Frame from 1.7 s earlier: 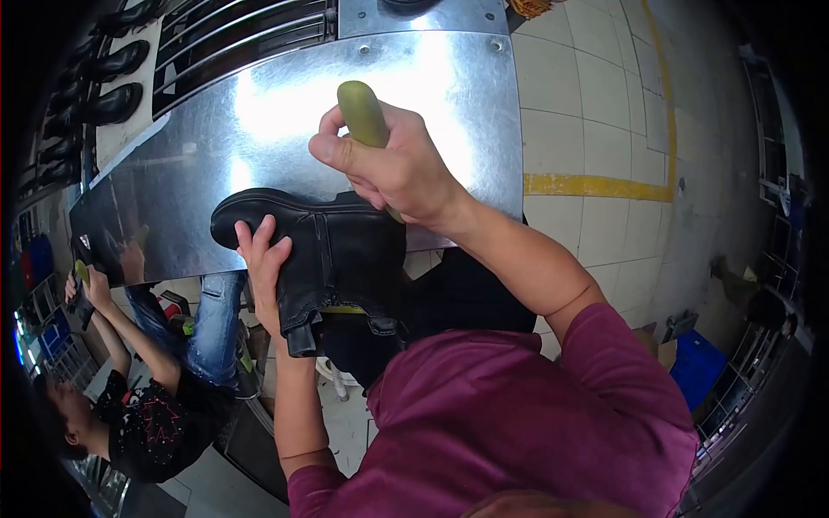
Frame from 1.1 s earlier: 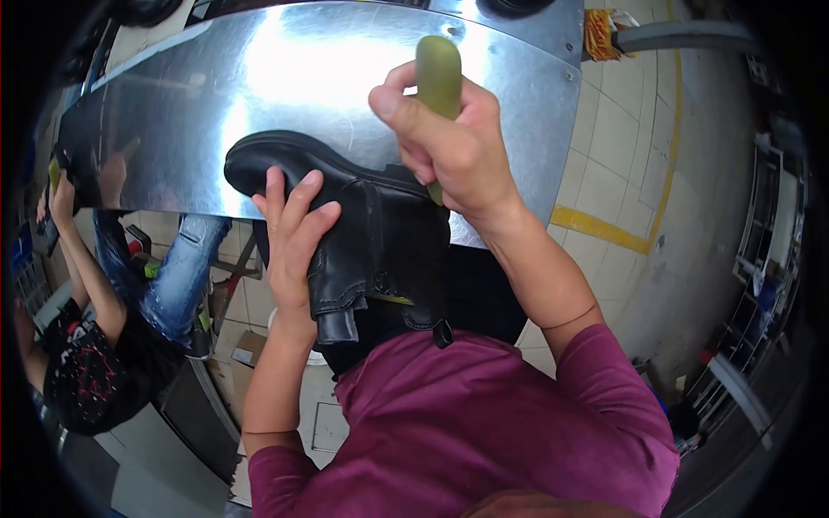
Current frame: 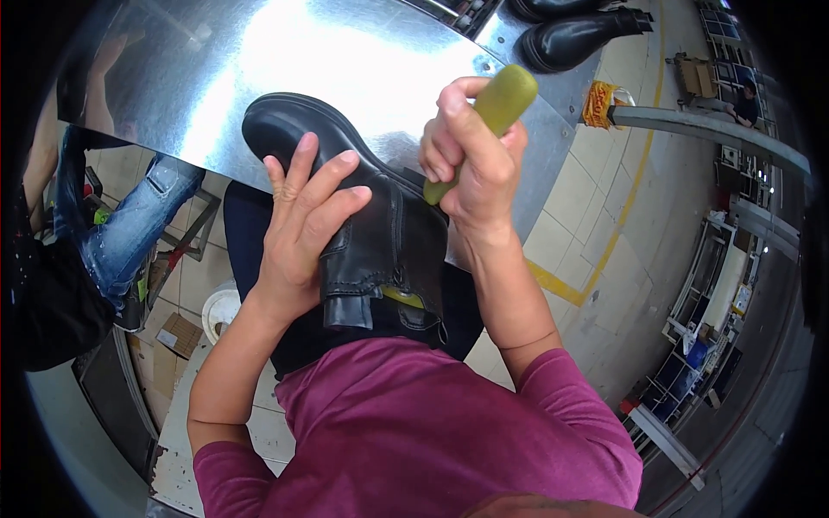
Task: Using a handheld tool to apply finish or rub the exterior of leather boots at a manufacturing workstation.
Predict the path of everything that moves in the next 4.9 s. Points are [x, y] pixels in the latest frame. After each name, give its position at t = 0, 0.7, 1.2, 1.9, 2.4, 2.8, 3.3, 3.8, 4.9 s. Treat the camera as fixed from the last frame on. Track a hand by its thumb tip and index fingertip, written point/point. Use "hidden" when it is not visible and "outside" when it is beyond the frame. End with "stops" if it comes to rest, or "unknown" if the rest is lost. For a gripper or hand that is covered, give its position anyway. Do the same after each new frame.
olive-green rubbing stick: [484, 129] [489, 191] [454, 171] [469, 178] [466, 190] [456, 145] [459, 142] [543, 143] [527, 167]
black leather ankle boot: [365, 214] [329, 264] [331, 277] [320, 274] [316, 276] [300, 233] [283, 229] [417, 188] [423, 183]
left hand: [361, 235]/[365, 191] [322, 279]/[287, 258] [311, 288]/[297, 259] [315, 290]/[293, 244] [318, 289]/[296, 243] [320, 263]/[281, 225] [299, 249]/[262, 204] [433, 214]/[445, 150] unknown
right hand: [452, 93]/[444, 97] [502, 147]/[471, 164] [455, 124]/[436, 149] [451, 147]/[435, 163] [439, 180]/[432, 188] [462, 106]/[447, 123] [465, 99]/[440, 120] [539, 116]/[530, 118] [505, 148]/[511, 139]

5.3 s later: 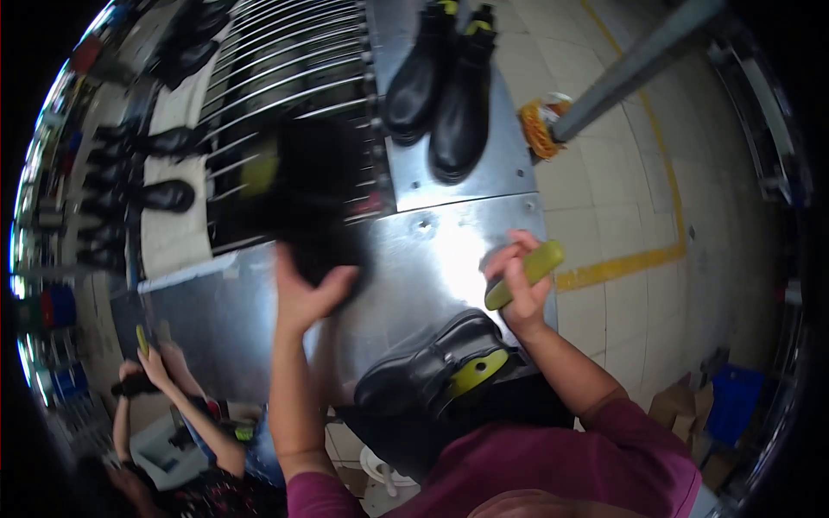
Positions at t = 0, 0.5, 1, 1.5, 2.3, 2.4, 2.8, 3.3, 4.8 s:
olive-green rubbing stick: [525, 275] [542, 277] [545, 291] [531, 268] [527, 258] [525, 259] [527, 252] [485, 352] [487, 361]
black leather ankle boot: [438, 372] [438, 372] [438, 372] [438, 372] [447, 381] [435, 405] [421, 430] [426, 435] [438, 423]
black leather ankle boot: [304, 201] [462, 254] stops
black leather ankle boot: [161, 196] [161, 196] [160, 207] [277, 296] [311, 326] stops
left hand: [349, 269]/[301, 218] [205, 168]/[186, 174] [169, 186]/[158, 206] [301, 331]/[272, 303] [459, 382]/[427, 365] [439, 412]/[409, 402] [421, 435]/[394, 432] [422, 444]/[409, 439] [422, 428]/[415, 412]
right hand: [507, 264]/[506, 238] [541, 268]/[555, 227] [530, 292]/[540, 256] [519, 257]/[544, 214] [514, 242]/[535, 196] [513, 243]/[533, 197] [514, 234]/[534, 188] [480, 327]/[456, 322] [455, 364]/[433, 326]

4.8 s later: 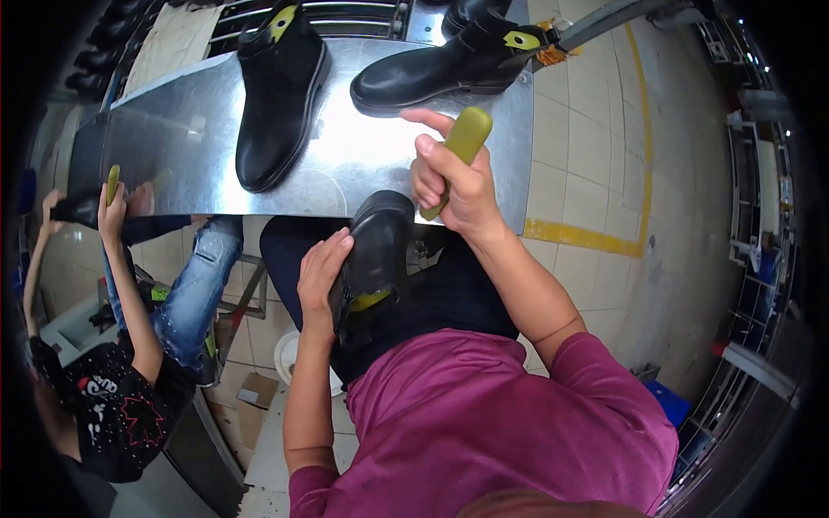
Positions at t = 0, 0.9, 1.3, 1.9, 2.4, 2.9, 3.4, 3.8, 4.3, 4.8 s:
olive-green rubbing stick: [455, 159] [438, 138] [398, 120] [413, 132] [446, 180] [535, 222] [548, 216] [531, 224] [516, 169] [500, 144]
black leather ankle boot: [376, 259] [340, 258] [337, 253] [354, 217] [359, 224] [385, 206] [407, 179] [381, 175] [402, 205] [257, 379]
left hand: [354, 269]/[352, 239] [362, 282]/[332, 248] [350, 269]/[324, 241] [351, 213]/[333, 199] [349, 218]/[329, 207] [416, 186]/[379, 169] [443, 170]/[358, 137] [341, 158]/[323, 118] [393, 250]/[365, 206] [264, 434]/[243, 427]
right hand: [424, 140]/[406, 114] [426, 101]/[408, 114] [368, 92]/[358, 107] [392, 108]/[383, 124] [434, 158]/[411, 182] [536, 206]/[511, 222] [547, 190]/[529, 194] [525, 200]/[505, 191] [504, 142]/[497, 141] [483, 120]/[473, 116]

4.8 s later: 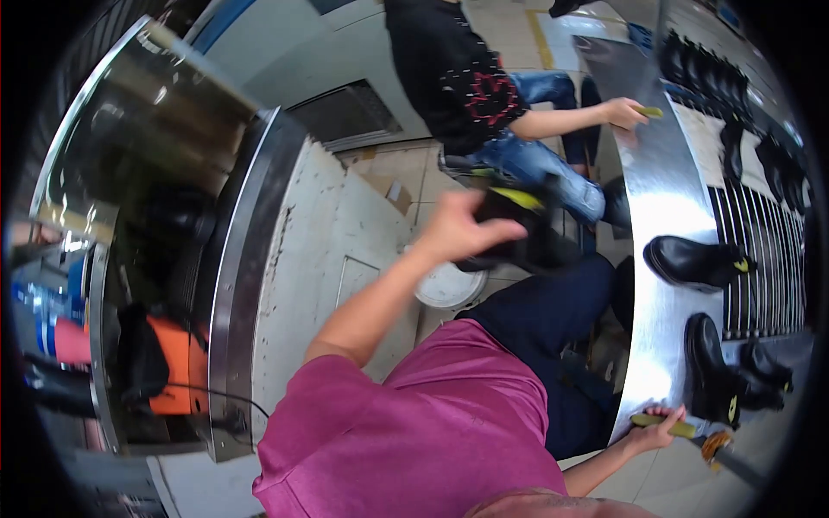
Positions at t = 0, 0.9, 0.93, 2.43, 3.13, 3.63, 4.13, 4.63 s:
black leather ankle boot: [521, 231] [184, 220] [184, 220] [194, 223] [180, 223] hidden hidden hidden
left hand: [513, 232]/[503, 209] [136, 264]/[162, 244] [134, 268]/[156, 251] [157, 236]/[158, 239] [158, 238]/[161, 240] [177, 233]/[165, 244] [160, 220]/[151, 229] [544, 260]/[552, 237]

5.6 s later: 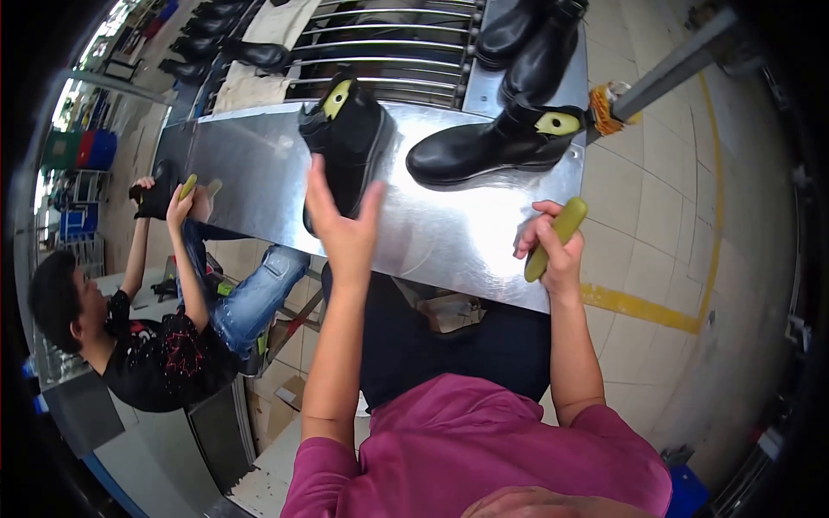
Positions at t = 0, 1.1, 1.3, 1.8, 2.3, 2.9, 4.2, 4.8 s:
olive-green rubbing stick: [554, 238] [558, 236] [558, 236] [550, 234] [448, 180] [428, 178] [383, 131] [453, 207]
black leather ankle boot: [346, 149] [412, 248] [412, 247] [406, 247] [408, 244] [412, 244] [415, 240] [403, 240]
left hand: [376, 184]/[313, 157] [413, 263]/[401, 240] [418, 264]/[405, 241] [419, 266]/[406, 242] [424, 268]/[412, 245] [430, 270]/[414, 247] [433, 263]/[419, 241] [410, 252]/[400, 236]
right hand: [542, 221]/[536, 205] [546, 217]/[542, 201] [547, 216]/[543, 200] [540, 206]/[539, 195] [428, 144]/[428, 163] [405, 167]/[408, 173] [354, 116]/[363, 124] [432, 179]/[438, 205]

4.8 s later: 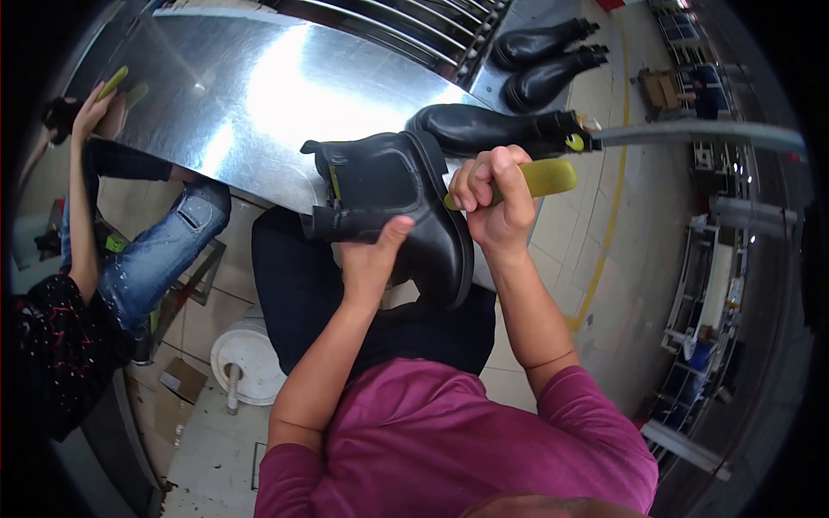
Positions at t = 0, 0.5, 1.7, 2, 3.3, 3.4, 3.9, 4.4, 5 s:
olive-green rubbing stick: [512, 184] [499, 241] [436, 186] [444, 194] [542, 232] [537, 224] [429, 150] [367, 111] [466, 43]
black leather ankle boot: [395, 203] [329, 277] [335, 291] [341, 288] [422, 260] [417, 259] [408, 255] [410, 244] [417, 246]
left hand: [409, 218]/[391, 198] [324, 303]/[310, 252] [326, 297]/[307, 261] [336, 301]/[316, 262] [416, 289]/[429, 267] [418, 291]/[427, 268] [417, 287]/[442, 274] [420, 284]/[446, 273] [416, 268]/[444, 249]
right hand: [502, 152]/[490, 177] [495, 217]/[471, 215] [431, 148]/[418, 171] [428, 164]/[424, 183] [526, 209]/[517, 223] [517, 204]/[511, 217] [386, 144]/[393, 156] [318, 105]/[336, 118] [400, 25]/[392, 44]

